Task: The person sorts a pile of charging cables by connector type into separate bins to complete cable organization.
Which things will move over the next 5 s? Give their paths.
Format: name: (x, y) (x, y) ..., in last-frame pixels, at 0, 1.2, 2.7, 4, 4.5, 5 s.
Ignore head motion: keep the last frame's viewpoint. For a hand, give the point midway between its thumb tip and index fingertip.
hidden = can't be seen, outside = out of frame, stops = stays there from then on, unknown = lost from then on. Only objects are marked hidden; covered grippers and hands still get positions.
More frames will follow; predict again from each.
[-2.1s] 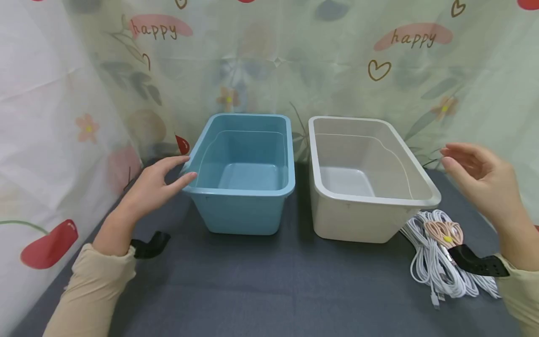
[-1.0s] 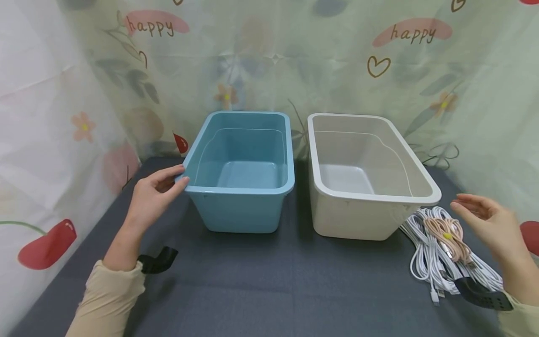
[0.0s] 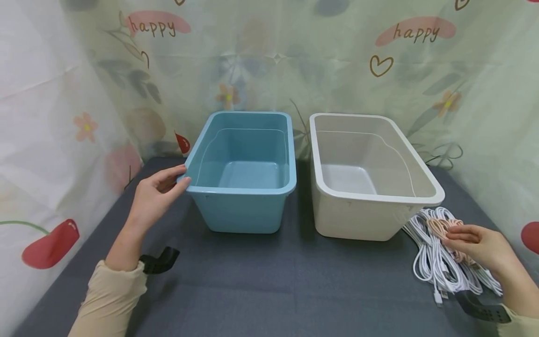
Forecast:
small coiled pink cable: (444, 232) (451, 235) (469, 157) (354, 121) (315, 106) (287, 98)
right hand: (439, 232) (446, 232) (467, 157) (354, 124) (318, 110) (291, 103)

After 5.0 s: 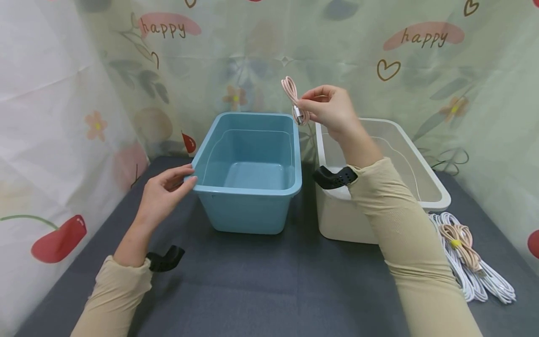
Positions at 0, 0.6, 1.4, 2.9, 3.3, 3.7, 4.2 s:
small coiled pink cable: (296, 100) (274, 114) (272, 126) (241, 183) stops
right hand: (298, 105) (277, 117) (274, 127) (273, 121) (287, 113) (315, 124) (362, 145)

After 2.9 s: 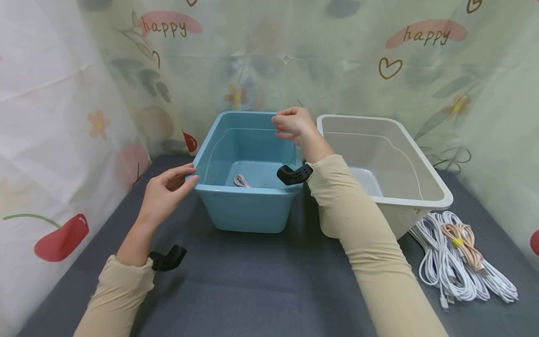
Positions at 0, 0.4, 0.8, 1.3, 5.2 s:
right hand: (274, 120) (288, 112) (316, 122) (363, 143) unknown

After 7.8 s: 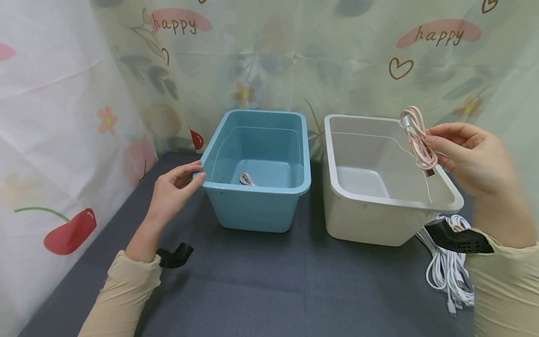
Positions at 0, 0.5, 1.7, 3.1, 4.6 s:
larger coiled pink cable: (419, 139) (373, 132) (300, 118) (281, 129) (289, 179)
right hand: (420, 138) (375, 131) (300, 117) (282, 125) (283, 118)

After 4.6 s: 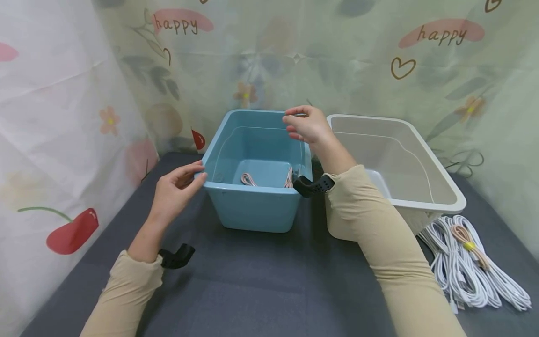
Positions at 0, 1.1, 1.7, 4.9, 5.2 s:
right hand: (284, 119) (351, 125) (402, 145) unknown

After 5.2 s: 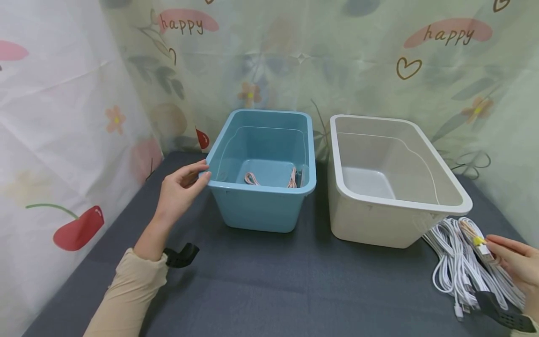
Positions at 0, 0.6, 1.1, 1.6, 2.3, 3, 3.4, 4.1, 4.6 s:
pink cable with yellow tie: (479, 242) (494, 223) (512, 191) (461, 155) (378, 131) (319, 111) (300, 108) (289, 123) (283, 177)
right hand: (477, 235) (494, 220) (512, 191) (462, 154) (380, 130) (322, 110) (304, 109) (293, 123) (293, 126)

